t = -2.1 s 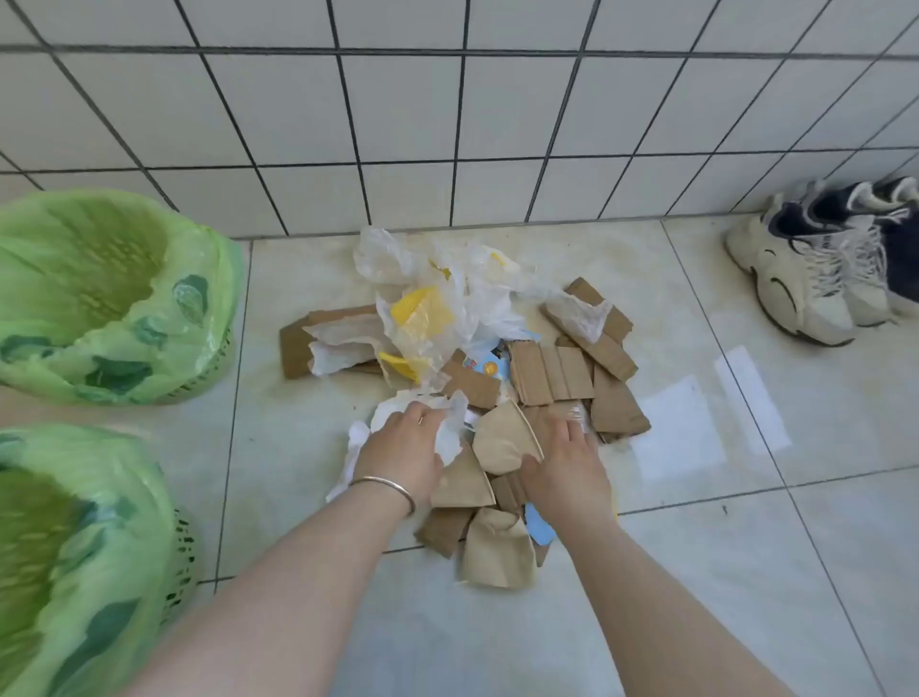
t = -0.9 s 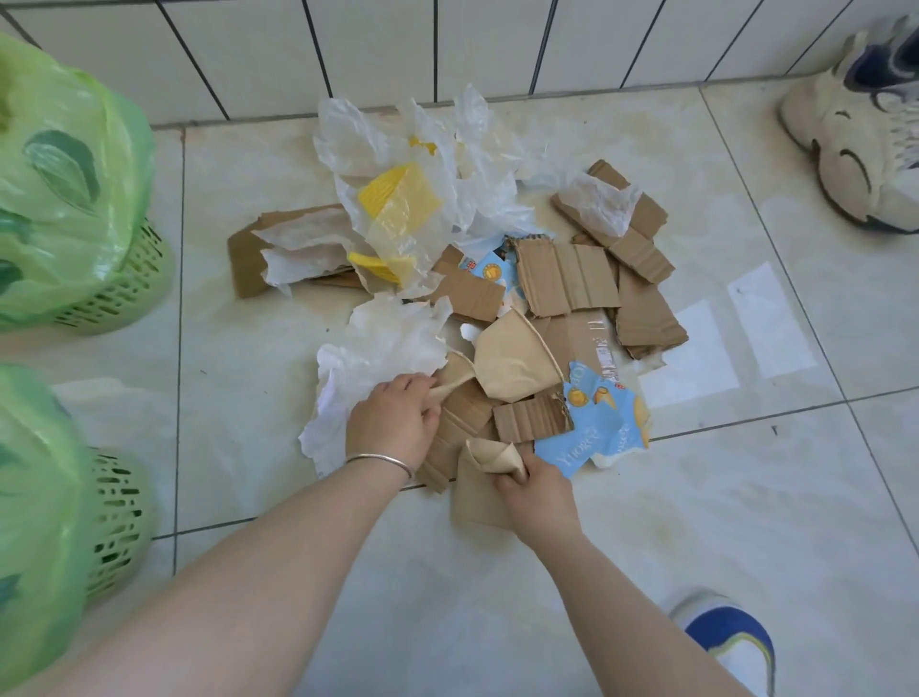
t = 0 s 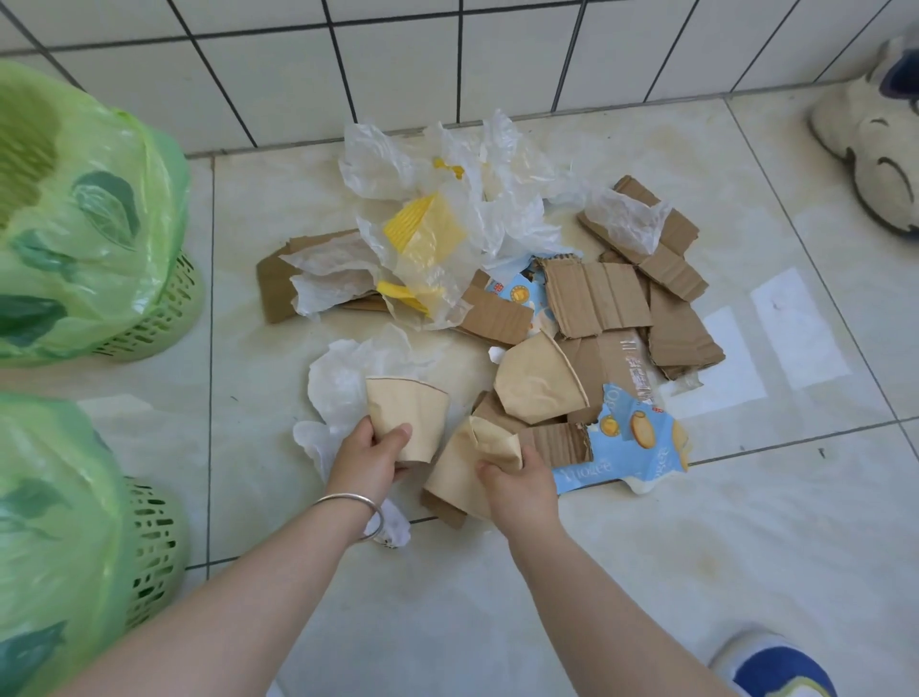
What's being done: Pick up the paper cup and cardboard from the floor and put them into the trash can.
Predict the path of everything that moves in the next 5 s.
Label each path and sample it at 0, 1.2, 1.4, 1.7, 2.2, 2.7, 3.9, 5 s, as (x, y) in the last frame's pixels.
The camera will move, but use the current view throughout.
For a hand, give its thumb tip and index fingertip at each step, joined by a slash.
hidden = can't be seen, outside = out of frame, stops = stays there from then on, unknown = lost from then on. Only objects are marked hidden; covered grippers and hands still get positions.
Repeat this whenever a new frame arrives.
flattened beige paper cup: (406, 414) (468, 434) (464, 436) (458, 425) (444, 361) outside hidden hidden
crumpled beige paper cup: (477, 460) (537, 462) (538, 456) (539, 437) (529, 372) outside outside hidden
ribbed cardboard strip: (557, 443) (526, 391) (534, 382) (551, 366) (556, 308) (216, 88) outside hidden
left hand: (405, 424)/(408, 422) (472, 439)/(473, 434) (465, 434)/(466, 431) (454, 417)/(462, 421) (439, 367)/(448, 366) (4, 332)/(24, 315) outside (501, 402)/(520, 417)
right hand: (482, 461)/(486, 448) (535, 452)/(549, 453) (537, 449)/(541, 448) (538, 438)/(532, 422) (514, 388)/(512, 362) (266, 330)/(245, 265) outside/(26, 533) (531, 381)/(520, 377)

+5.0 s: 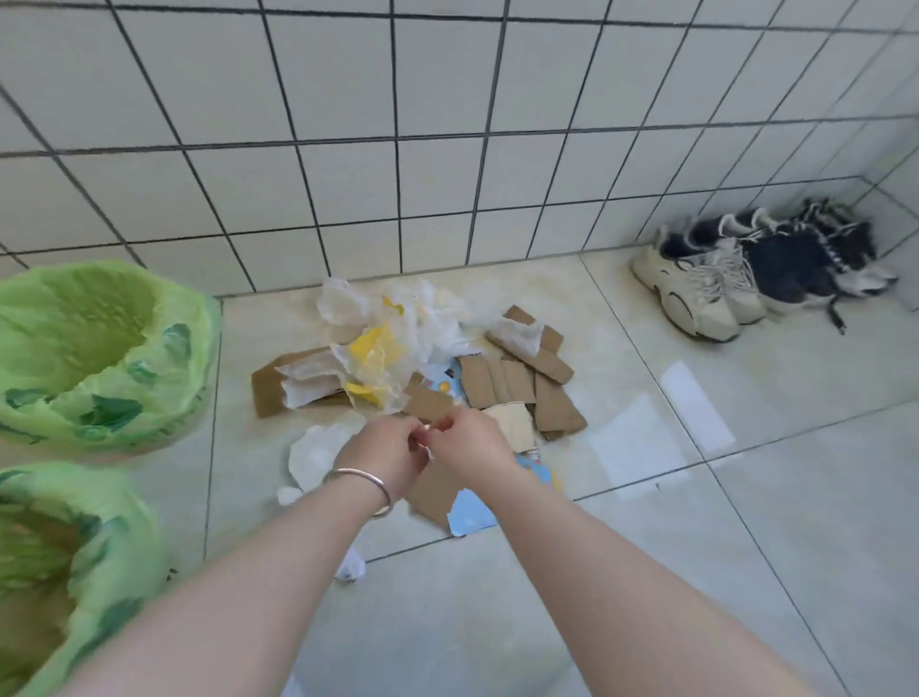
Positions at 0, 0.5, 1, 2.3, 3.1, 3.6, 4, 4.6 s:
flattened beige paper cup: (511, 425) (511, 425) (511, 425) (493, 421) (456, 380) (218, 340) outside hidden
large blue paper box piece: (536, 471) (530, 484) (516, 490) (513, 444) (493, 402) (273, 393) outside hidden
small blue lettered paper box piece: (471, 513) (471, 513) (488, 516) (437, 507) (411, 423) (139, 427) outside hidden
small brown cardboard piece: (434, 492) (434, 492) (420, 487) (448, 545) (418, 475) (218, 504) outside hidden
left hand: (419, 445)/(429, 452) (443, 493)/(439, 496) (468, 503)/(477, 470) (426, 515)/(420, 511) (402, 434)/(395, 420) (161, 434)/(110, 374) outside outside/(1, 536)
right hand: (430, 427)/(428, 429) (547, 489)/(558, 470) (519, 488)/(542, 477) (513, 427)/(521, 436) (491, 390)/(499, 378) (252, 389)/(258, 370) outside (21, 555)/(20, 546)

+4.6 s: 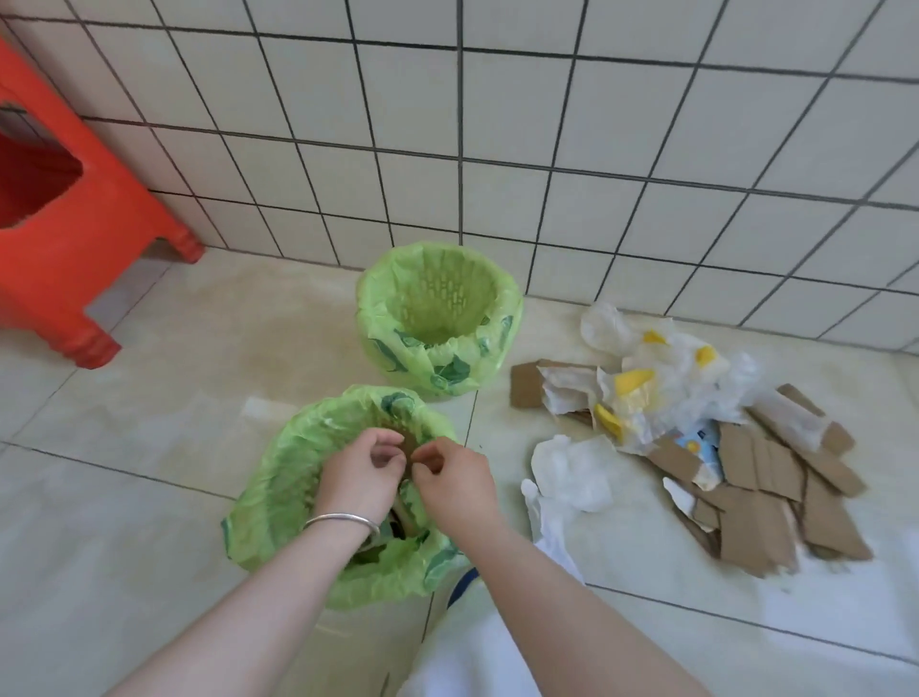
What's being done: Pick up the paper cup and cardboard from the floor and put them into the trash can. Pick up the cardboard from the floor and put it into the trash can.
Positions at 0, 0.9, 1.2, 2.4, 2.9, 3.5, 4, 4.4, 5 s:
folded brown cardboard piece: (675, 460) (675, 460) (675, 460) (650, 463) (667, 486) (681, 444) (497, 423) (278, 436) (336, 477)
creased square cardboard piece: (760, 463) (760, 463) (760, 463) (734, 475) (722, 494) (767, 480) (588, 421) (390, 417) (389, 481)
left hand: (399, 456)/(407, 442) (710, 491)/(717, 491) (672, 472)/(654, 465) (651, 455)/(628, 429) (664, 469)/(638, 428) (667, 434)/(668, 430) (504, 401)/(499, 392) (280, 429)/(272, 421) (344, 502)/(282, 460)
right hand: (422, 463)/(413, 454) (786, 515)/(766, 509) (781, 510)/(777, 496) (732, 463)/(748, 475) (719, 477)/(727, 488) (770, 469)/(772, 456) (591, 394)/(607, 392) (401, 408)/(414, 394) (395, 498)/(395, 501)

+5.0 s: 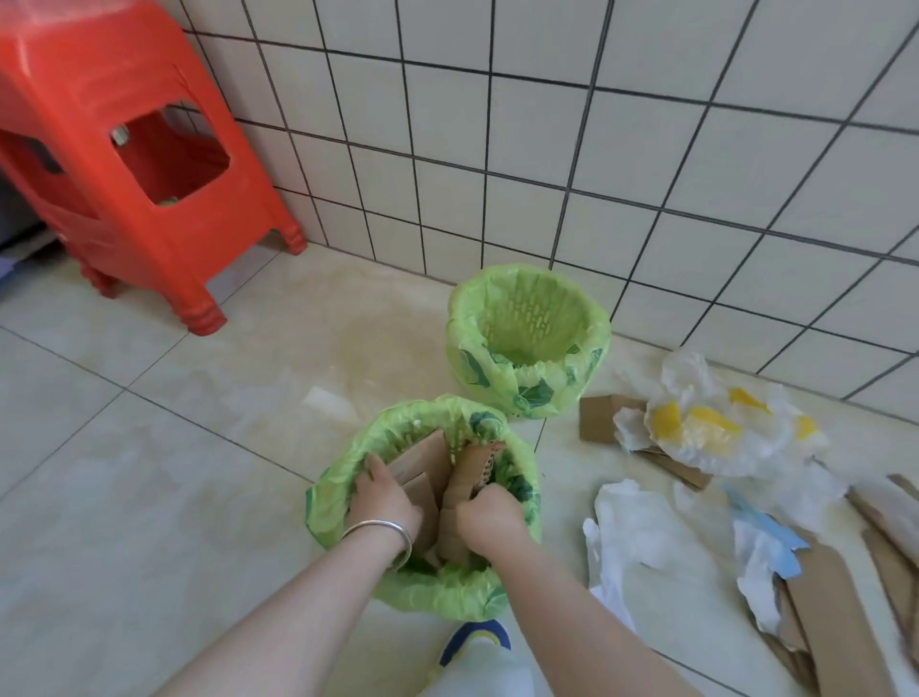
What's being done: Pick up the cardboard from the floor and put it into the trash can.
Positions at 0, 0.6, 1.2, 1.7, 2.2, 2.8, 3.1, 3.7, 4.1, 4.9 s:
creased square cardboard piece: (468, 492) (487, 485) stops
taped rectangular cardboard piece: (600, 418) (600, 418) (600, 418) (600, 418) (600, 418) (620, 410) (610, 441) (668, 438) (685, 428) (677, 442)
narrow brown cardboard piece: (678, 470) (678, 470) (678, 470) (678, 470) (678, 470) (666, 465) (677, 466) (710, 462) (725, 455) (717, 467)
flat fan-shaped paper cup: hidden hidden hidden hidden hidden (752, 416) (752, 416) (752, 416) (751, 426) (726, 434)
clear plastic wrap with yellow foam net: (707, 430) (707, 430) (707, 430) (707, 430) (704, 380) (696, 378) stops
crumpled clear plastic wrapper: (632, 428) (632, 428) (632, 428) (632, 428) (663, 406) (618, 379) stops
left hand: (418, 503)/(366, 450) (690, 511)/(688, 476) (693, 522)/(684, 499) (666, 445)/(672, 427) (644, 403)/(652, 396) (646, 428)/(638, 403) (639, 421)/(618, 393) (676, 418)/(668, 422) (688, 409)/(685, 412) (684, 420)/(677, 424)
right hand: (469, 509)/(469, 513) (706, 516)/(678, 505) (765, 546)/(750, 534) (694, 464)/(682, 443) (726, 415)/(717, 404) (689, 468)/(709, 449) (695, 467)/(704, 469) (726, 448)/(706, 457) (771, 421)/(764, 428) (743, 429)/(741, 423)

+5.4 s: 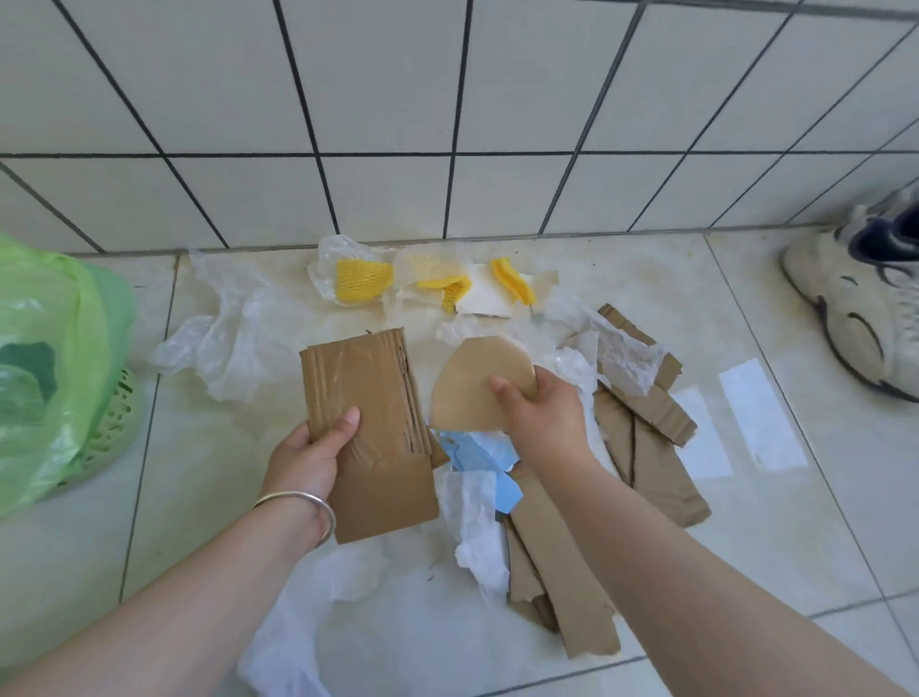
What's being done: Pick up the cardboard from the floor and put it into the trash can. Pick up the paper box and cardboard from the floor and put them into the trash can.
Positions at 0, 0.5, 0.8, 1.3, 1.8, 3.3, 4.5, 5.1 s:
taped rectangular cardboard piece: (369, 433) (406, 542) (408, 570) (402, 566) (243, 687) outside hidden hidden
flat fan-shaped paper cup: (480, 384) (575, 563) (546, 558) (582, 533) (515, 587) hidden hidden hidden
long torn cardboard sheet: (567, 568) (567, 568) (564, 508) (575, 578) outside outside hidden hidden
left hand: (359, 406)/(358, 415) (395, 507)/(392, 515) (399, 531)/(395, 537) (393, 525)/(389, 531) (263, 561)/(191, 503) outside (488, 667)/(523, 659) (413, 571)/(445, 554)
right hand: (496, 373)/(495, 379) (588, 558)/(599, 577) (556, 548)/(579, 520) (594, 524)/(592, 507) (525, 606)/(575, 414) outside (606, 668)/(583, 654) (574, 558)/(556, 560)

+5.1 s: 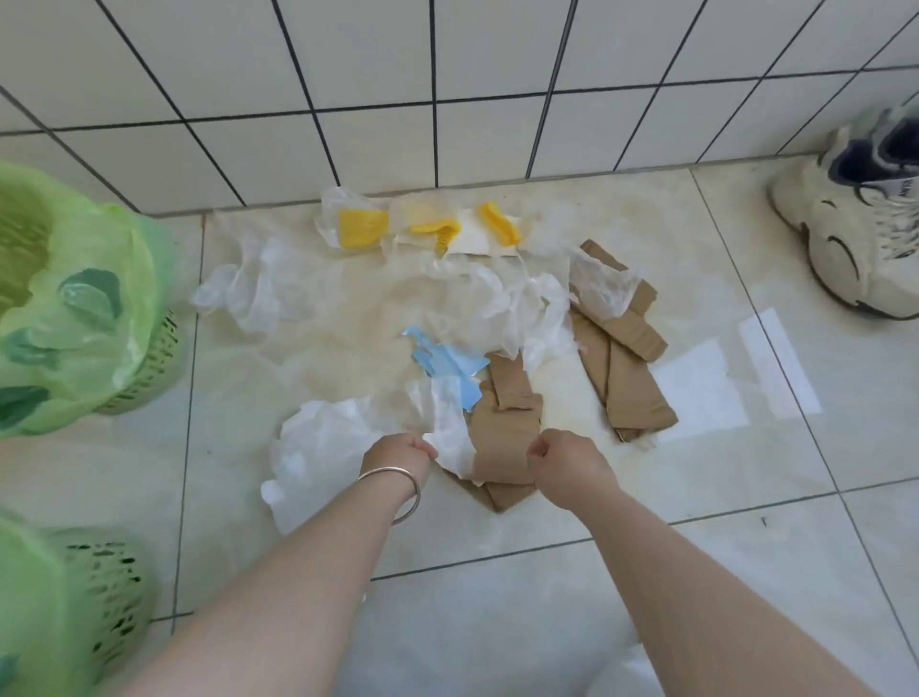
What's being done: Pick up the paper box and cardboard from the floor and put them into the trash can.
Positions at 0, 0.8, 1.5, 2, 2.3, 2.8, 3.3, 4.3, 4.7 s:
jagged blue paper box scrap: (449, 365) (449, 365) (459, 348) (488, 362) (488, 374) (496, 404) (492, 438) (486, 405) (460, 393)
paper box piece with biscuit picture: (323, 435) (323, 435) (323, 435) (323, 435) (267, 439) (282, 357) (425, 448) (441, 416) (412, 407)
left hand: (410, 459)/(438, 450) (461, 418)/(478, 408) (396, 421)/(397, 402) (388, 478)/(368, 445) (351, 471)/(309, 441) (280, 380)/(261, 355) (406, 426)/(399, 417) (429, 394)/(429, 399) (394, 381)/(397, 379)
right hand: (545, 450)/(533, 455) (497, 396)/(488, 384) (482, 371)/(466, 370) (488, 376)/(478, 370) (485, 388)/(480, 385) (493, 426)/(505, 423) (489, 455)/(512, 452) (477, 409)/(482, 413) (455, 390)/(461, 392)

